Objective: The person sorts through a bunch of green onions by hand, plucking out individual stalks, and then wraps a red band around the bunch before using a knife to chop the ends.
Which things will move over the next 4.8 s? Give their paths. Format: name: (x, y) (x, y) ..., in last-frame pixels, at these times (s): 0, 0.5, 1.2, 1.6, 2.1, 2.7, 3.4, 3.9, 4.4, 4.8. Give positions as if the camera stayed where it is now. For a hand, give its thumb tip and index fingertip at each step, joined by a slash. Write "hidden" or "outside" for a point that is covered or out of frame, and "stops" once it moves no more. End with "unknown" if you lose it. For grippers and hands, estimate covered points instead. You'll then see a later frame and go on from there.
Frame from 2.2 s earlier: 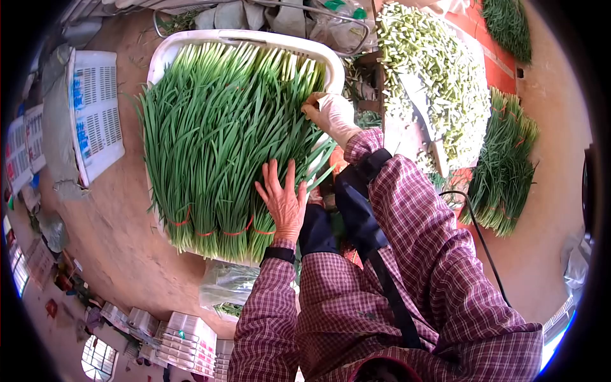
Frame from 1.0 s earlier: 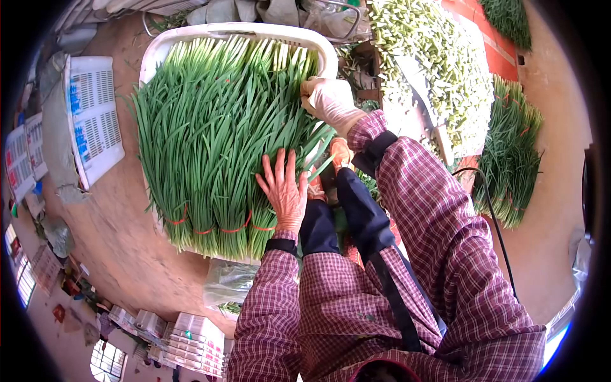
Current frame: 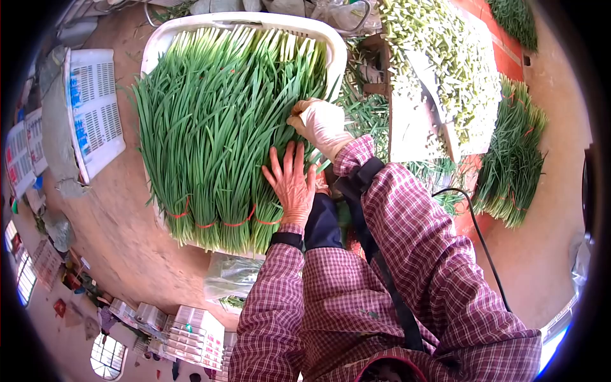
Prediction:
left hand: (314, 163)/(299, 142) (315, 163)/(300, 143) (317, 162)/(302, 140) (238, 150)/(220, 139) (256, 144)/(234, 128) (277, 152)/(273, 136) stops
right hand: (291, 118)/(295, 111) (294, 117)/(299, 113) (377, 151)/(360, 144) (263, 132)/(238, 114) (303, 147)/(285, 130) (300, 138)/(289, 120) (267, 112)/(275, 108) (297, 143)/(298, 137) (251, 112)/(262, 108) (275, 74)/(275, 76)

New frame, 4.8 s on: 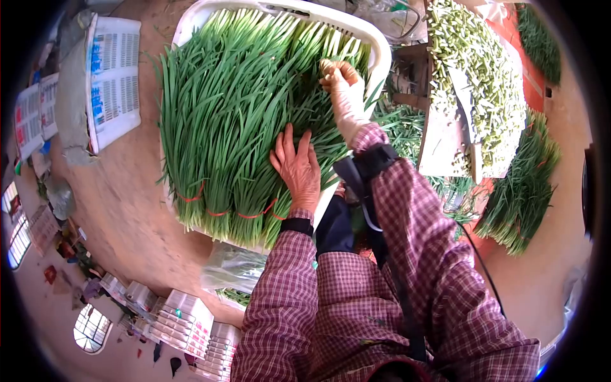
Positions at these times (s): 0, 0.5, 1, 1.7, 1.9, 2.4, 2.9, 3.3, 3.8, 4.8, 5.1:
right hand: (322, 66)/(321, 69) (396, 225)/(400, 216) (323, 150)/(319, 147) (288, 120)/(289, 114) (285, 119)/(291, 116) (354, 114)/(356, 119) (337, 210)/(343, 205) (251, 122)/(236, 101) (257, 117)/(248, 97) (240, 56)/(237, 52) (243, 59)/(241, 55)

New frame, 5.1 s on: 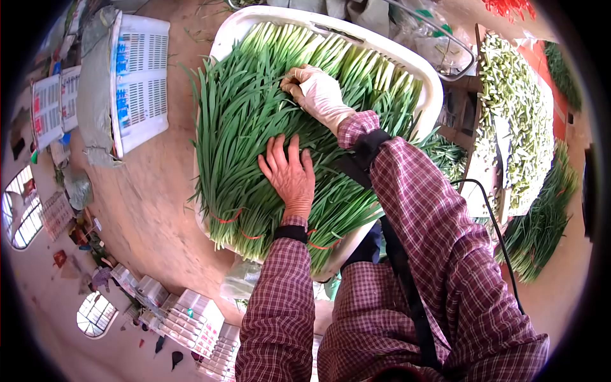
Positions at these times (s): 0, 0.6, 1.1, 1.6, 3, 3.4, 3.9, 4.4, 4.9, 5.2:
right hand: (290, 83)/(288, 79) (294, 106)/(287, 103) (288, 108)/(283, 105) (291, 94)/(284, 93) (335, 143)/(329, 138) (276, 64)/(268, 63) (278, 110)/(265, 99) (259, 47)/(255, 44) (226, 69)/(233, 65) (285, 11)/(280, 15)

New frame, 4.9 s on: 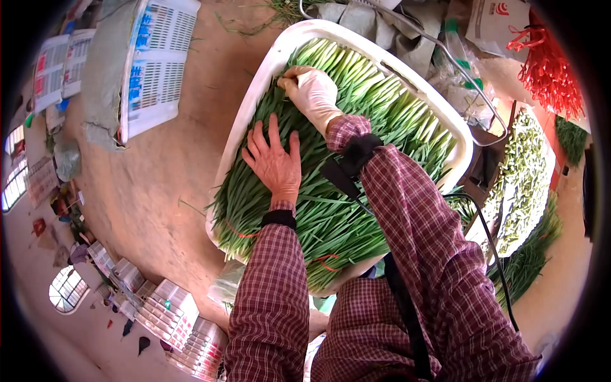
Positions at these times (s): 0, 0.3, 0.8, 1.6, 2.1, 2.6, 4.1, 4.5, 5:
right hand: (280, 79)/(286, 76) (380, 52)/(371, 51) (374, 145)/(370, 139) (338, 116)/(335, 112) (328, 124)/(330, 117) (357, 100)/(353, 96) (379, 138)/(371, 132) (382, 124)/(375, 120) (407, 287)/(409, 275)

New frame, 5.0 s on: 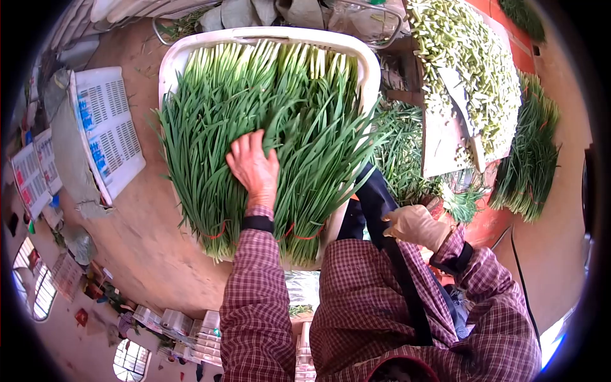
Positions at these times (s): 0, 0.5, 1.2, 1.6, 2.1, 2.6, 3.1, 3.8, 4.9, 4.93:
green onion bunch with red band: (195, 181) (187, 161) (194, 181) stops
green onion bunch with red band: (265, 181) (265, 181) (265, 181) (265, 181) (265, 181) (285, 181) (277, 181) (276, 180) (268, 194) (268, 194)
left hand: (270, 147)/(258, 129) (190, 140)/(185, 136) (320, 166)/(319, 156) (312, 176)/(310, 165) (300, 157)/(274, 130) (281, 145)/(272, 132) (273, 148)/(262, 136) (270, 147)/(260, 136) (330, 161)/(324, 140) (338, 165)/(334, 142)
right hand: (383, 231)/(384, 216) (360, 210)/(356, 198) (310, 93)/(304, 88) (288, 93)/(287, 88) (357, 102)/(353, 102) (375, 213)/(371, 198) (335, 173)/(333, 171) (321, 121)/(317, 120) (364, 124)/(360, 111) (376, 122)/(371, 106)

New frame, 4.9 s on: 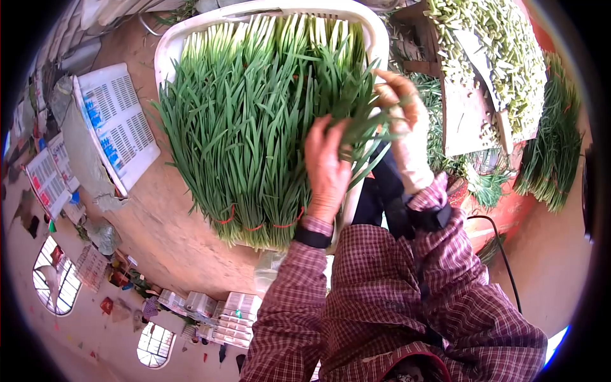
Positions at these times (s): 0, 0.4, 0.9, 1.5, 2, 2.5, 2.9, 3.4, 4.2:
green onion bunch with red band: (199, 167) (199, 167) (199, 167) (197, 173) (201, 154) (200, 165) (200, 162) (202, 161) (213, 177)
green onion bunch with red band: (340, 158) (332, 171) (325, 174) stops
left hand: (347, 143)/(340, 116) (390, 161)/(365, 126) (260, 164)/(207, 158) (242, 128)/(191, 116) (194, 135)/(184, 130) (186, 142)/(181, 137) (186, 141)/(180, 137) (189, 142)/(181, 137) (345, 111)/(321, 85)
right hand: (384, 91)/(378, 73) (333, 121)/(323, 110) (254, 143)/(252, 131) (442, 116)/(418, 94) (225, 154)/(207, 137) (249, 109)/(241, 93) (202, 99)/(196, 98) (191, 101)/(191, 99) (379, 159)/(359, 148)

